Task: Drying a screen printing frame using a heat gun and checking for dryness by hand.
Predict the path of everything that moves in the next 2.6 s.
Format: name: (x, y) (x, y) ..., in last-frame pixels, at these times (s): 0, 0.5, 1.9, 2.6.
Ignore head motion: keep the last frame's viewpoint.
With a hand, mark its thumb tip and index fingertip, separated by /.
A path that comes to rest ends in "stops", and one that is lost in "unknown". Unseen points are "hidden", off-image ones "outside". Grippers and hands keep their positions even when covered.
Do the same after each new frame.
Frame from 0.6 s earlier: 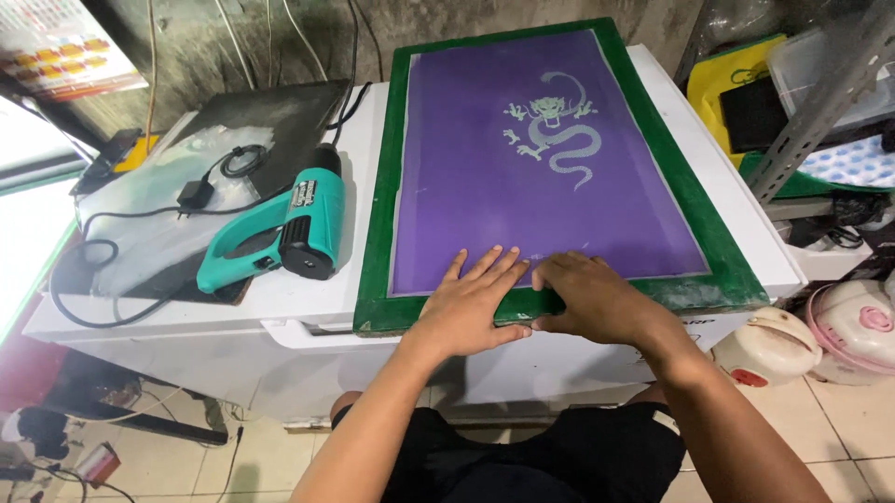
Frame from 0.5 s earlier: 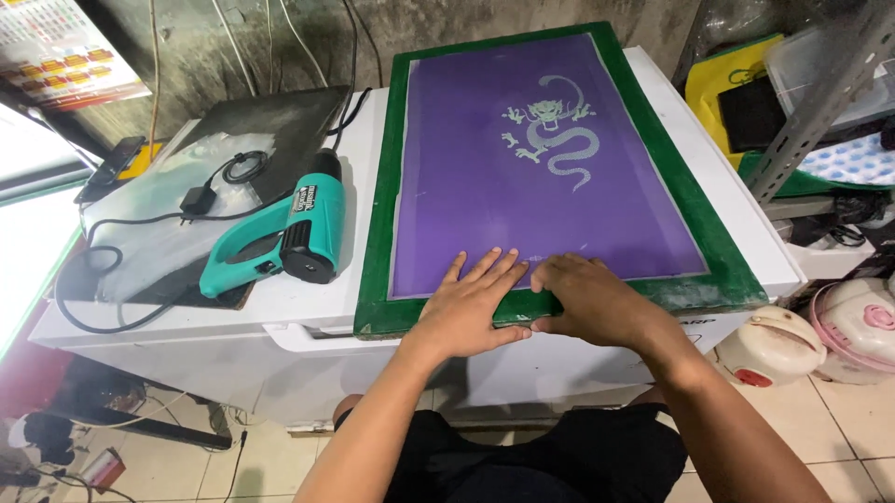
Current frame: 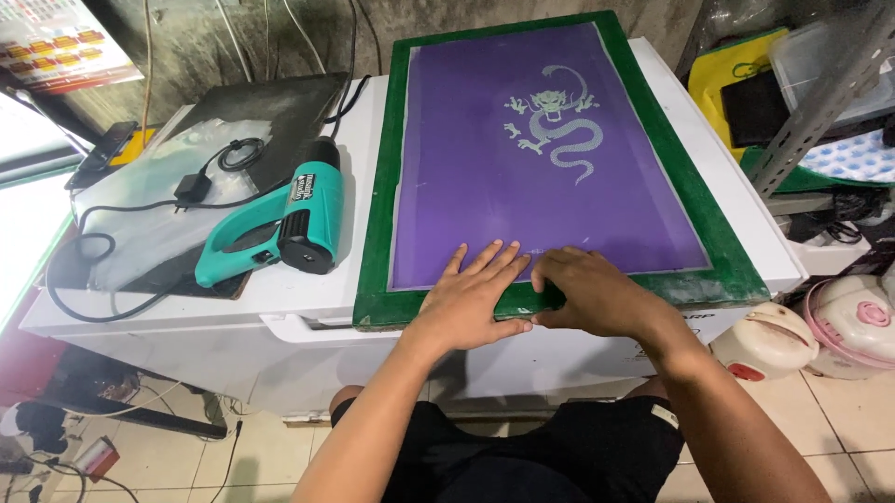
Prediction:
left hand: (528, 327)/(526, 261) (527, 327)/(522, 256) (537, 314)/(511, 249) (443, 261)/(424, 225)
right hand: (539, 322)/(542, 293) (536, 318)/(536, 288) (543, 316)/(534, 281) (626, 243)/(642, 203)

